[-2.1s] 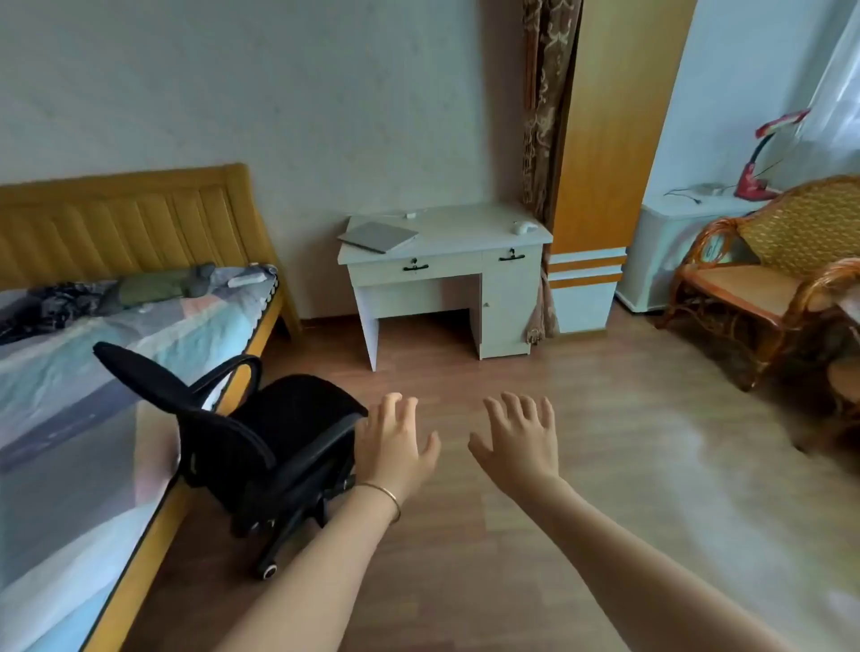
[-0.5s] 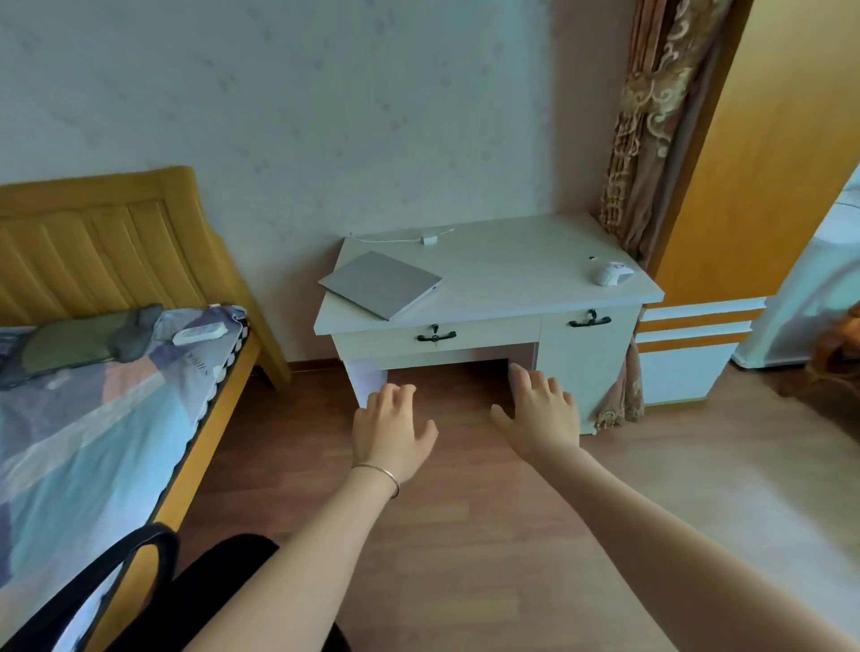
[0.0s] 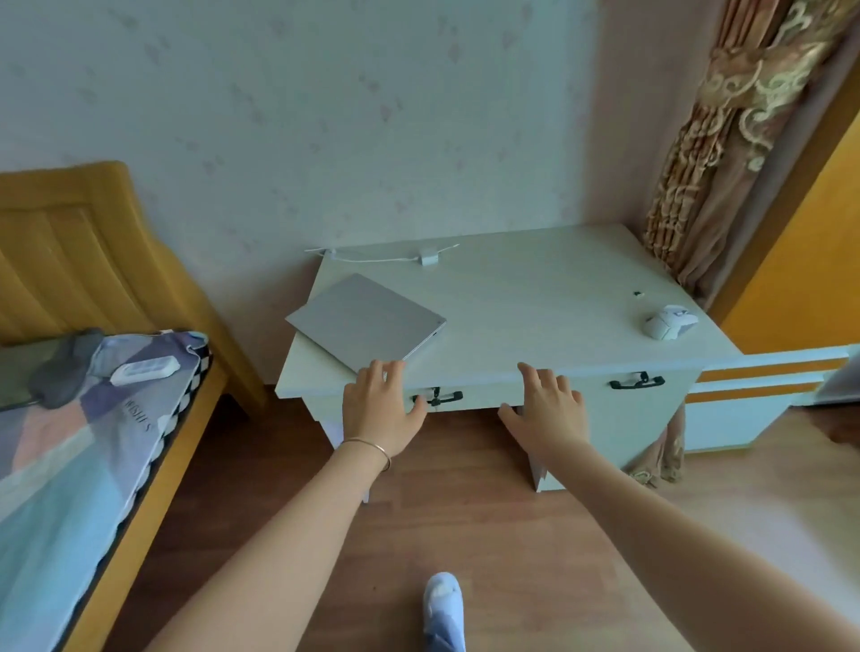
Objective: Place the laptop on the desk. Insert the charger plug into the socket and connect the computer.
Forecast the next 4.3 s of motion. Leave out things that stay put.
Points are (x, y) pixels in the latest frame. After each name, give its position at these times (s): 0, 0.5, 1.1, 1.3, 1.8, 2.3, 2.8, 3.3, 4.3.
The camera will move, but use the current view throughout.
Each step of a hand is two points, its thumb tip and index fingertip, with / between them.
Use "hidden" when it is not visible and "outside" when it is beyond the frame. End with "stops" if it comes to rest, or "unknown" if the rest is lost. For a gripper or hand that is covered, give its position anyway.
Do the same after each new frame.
silver Huawei laptop: (365, 323) (365, 323) (365, 323) (363, 324) (359, 321) (395, 312) (460, 304) (465, 307) (426, 269)
left hand: (417, 399)/(399, 377) (394, 322)/(384, 309) (359, 308)/(348, 299) (343, 302)/(332, 289) (349, 298)/(338, 286) (372, 297)/(357, 291) (433, 302)/(408, 299) (435, 312)/(407, 303) (386, 261)/(382, 257)
right hand: (505, 400)/(523, 363) (456, 316)/(471, 297) (417, 334)/(432, 322) (400, 337)/(423, 325) (386, 325)/(422, 322) (426, 306)/(459, 302) (489, 294)/(516, 282) (488, 302)/(515, 285) (426, 256)/(423, 236)

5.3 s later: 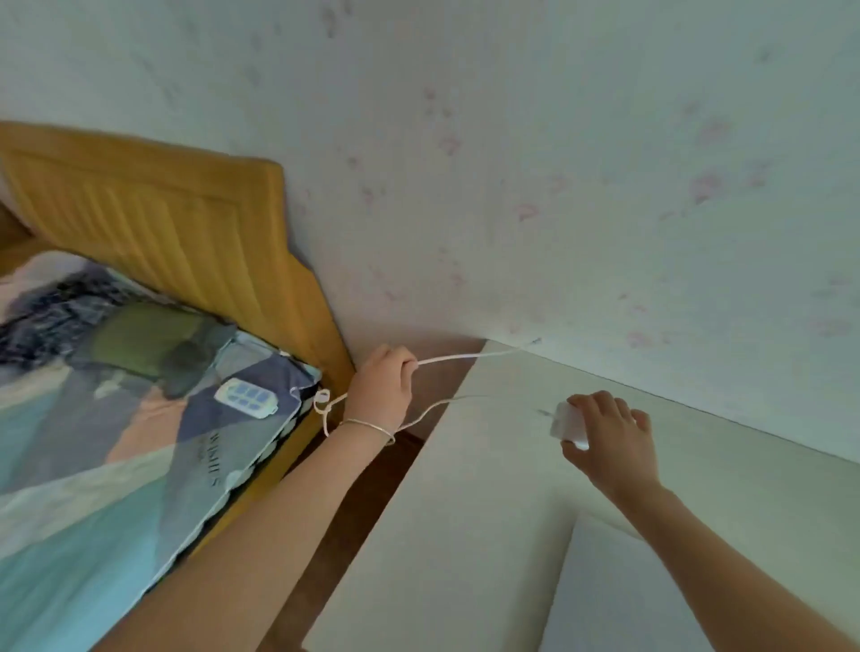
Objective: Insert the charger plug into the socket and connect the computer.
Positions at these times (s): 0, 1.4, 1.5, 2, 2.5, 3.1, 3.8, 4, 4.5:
white charger with cable: (570, 423) (175, 327) (188, 323) (262, 357) (270, 383) (268, 392) stops
left hand: (408, 358)/(413, 367) outside (11, 336)/(17, 339) (162, 374)/(147, 354) (237, 414)/(248, 384) stops
right hand: (572, 458)/(577, 415) (200, 345)/(220, 329) (208, 339)/(227, 324) (243, 356)/(262, 347) (254, 383)/(261, 377) (247, 394)/(262, 384) (239, 401)/(256, 388) (243, 402)/(262, 390) (240, 404)/(264, 389)

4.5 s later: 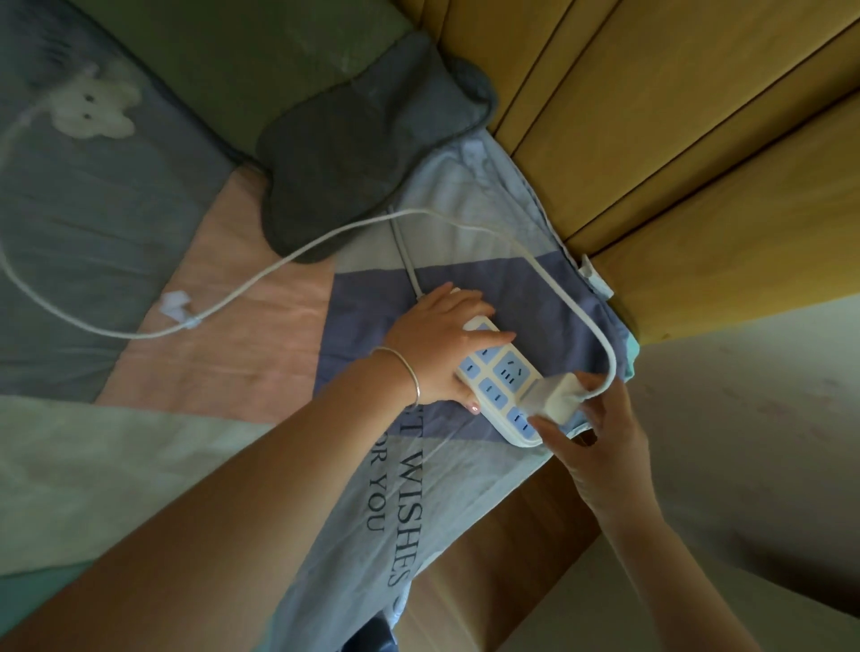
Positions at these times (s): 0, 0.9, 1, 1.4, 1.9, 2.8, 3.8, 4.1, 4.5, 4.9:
white charger with cable: (555, 397) (294, 332) (297, 331) (323, 278) (688, 230) outside (785, 598) (802, 608) (800, 619) (798, 618)
left hand: (477, 404)/(512, 327) (36, 281)/(50, 235) (13, 270)/(35, 222) outside unknown
right hand: (529, 423)/(571, 386) (184, 364)/(163, 285) (185, 362)/(160, 282) (147, 245)/(106, 106) unknown

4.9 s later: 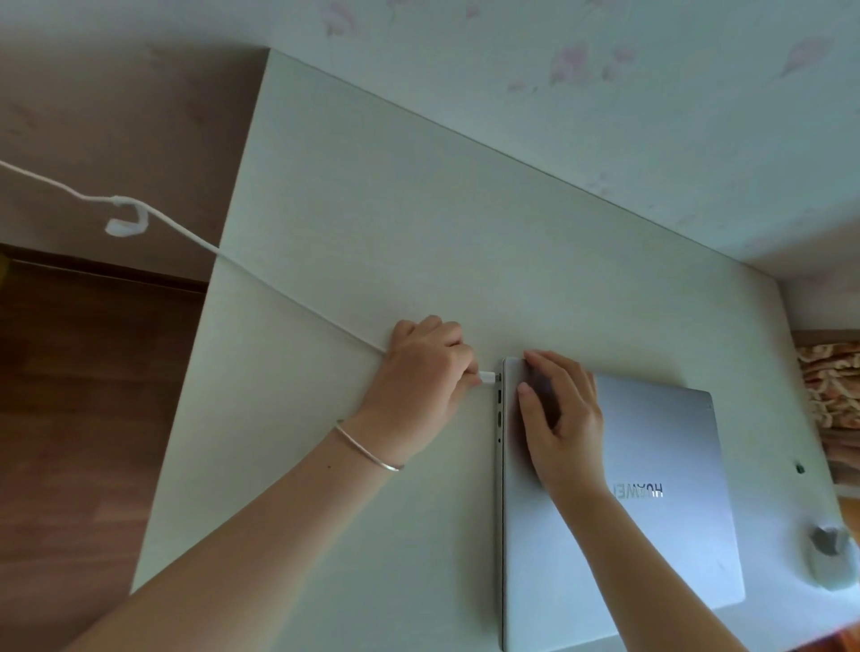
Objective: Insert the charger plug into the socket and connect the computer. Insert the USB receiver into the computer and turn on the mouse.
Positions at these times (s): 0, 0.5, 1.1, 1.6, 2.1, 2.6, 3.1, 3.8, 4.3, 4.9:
silver Huawei laptop: (621, 497) (620, 496) (621, 498) (615, 490) (615, 490) (615, 490) (615, 490) (564, 487) (530, 486) (494, 481)
white charger with cable: (262, 281) (264, 276) (266, 275) outside stops
small USB receiver: (798, 468) (798, 468) (798, 468) (798, 468) (798, 468) (798, 468) (800, 453) (714, 430) stops
left hand: (476, 378)/(465, 382) (481, 375)/(472, 379) (485, 376)/(472, 378) (628, 388)/(597, 365) (803, 432)/(789, 405) (748, 477)/(745, 441) (772, 464)/(757, 428) (727, 456)/(709, 405) stops
right hand: (528, 384)/(527, 353) (532, 386)/(526, 356) (531, 384)/(524, 358) (697, 451)/(692, 411) (823, 494)/(833, 473) (813, 480)/(809, 458) (807, 463)/(808, 458) (720, 439)/(718, 430) (720, 439)/(714, 431) (714, 428)/(720, 409)

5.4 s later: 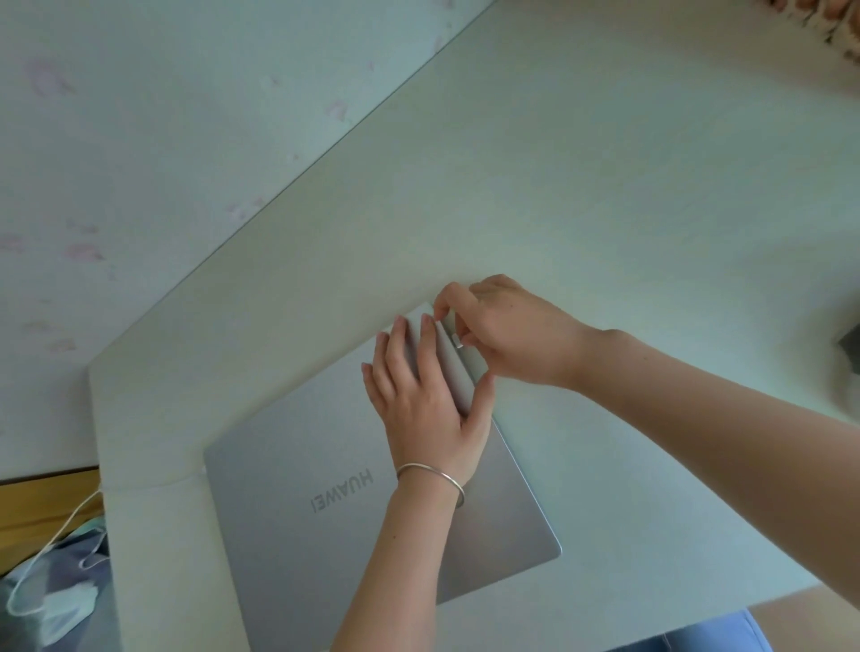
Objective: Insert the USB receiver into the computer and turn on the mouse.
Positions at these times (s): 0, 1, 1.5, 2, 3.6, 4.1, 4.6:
silver Huawei laptop: (360, 492) (360, 444) stops
white wireless mouse: (852, 370) outside outside hidden hidden hidden (571, 486)
left hand: (490, 370)/(428, 318) (827, 354)/(777, 283) (769, 299)/(717, 228) unknown
right hand: (474, 330)/(443, 306) outside (813, 288)/outside unknown

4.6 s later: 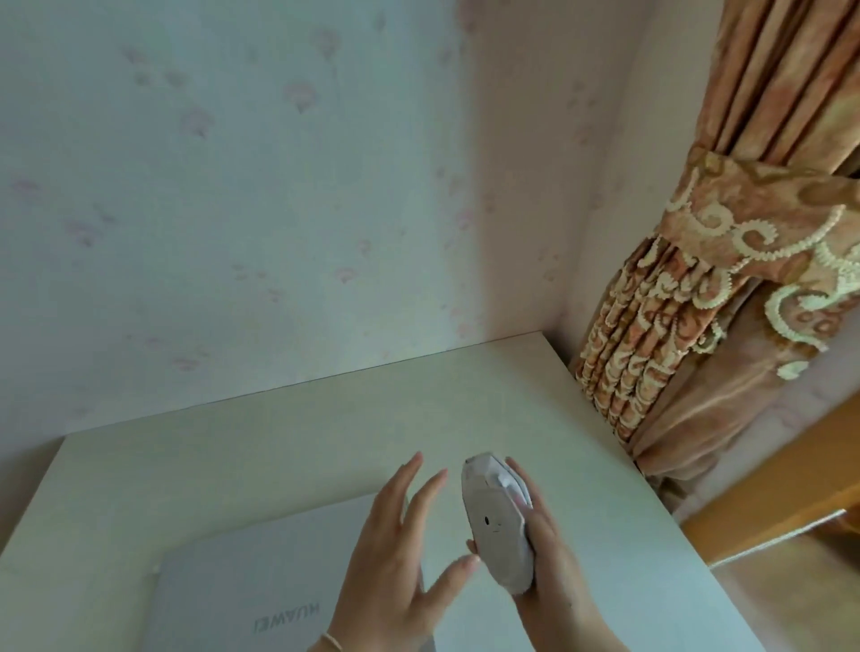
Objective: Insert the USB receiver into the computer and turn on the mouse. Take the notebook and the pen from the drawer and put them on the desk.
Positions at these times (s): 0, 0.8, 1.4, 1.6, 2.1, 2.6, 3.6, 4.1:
white wireless mouse: (497, 522) (490, 536) (509, 562) (509, 562) hidden hidden hidden hidden
left hand: (476, 557)/(445, 466) (436, 579)/(418, 539) (481, 559)/(463, 522) (628, 602)/(616, 568) unknown
right hand: (496, 499)/(497, 465) (485, 559)/(482, 525) (550, 558)/(565, 520) (732, 641)/(744, 603) unknown

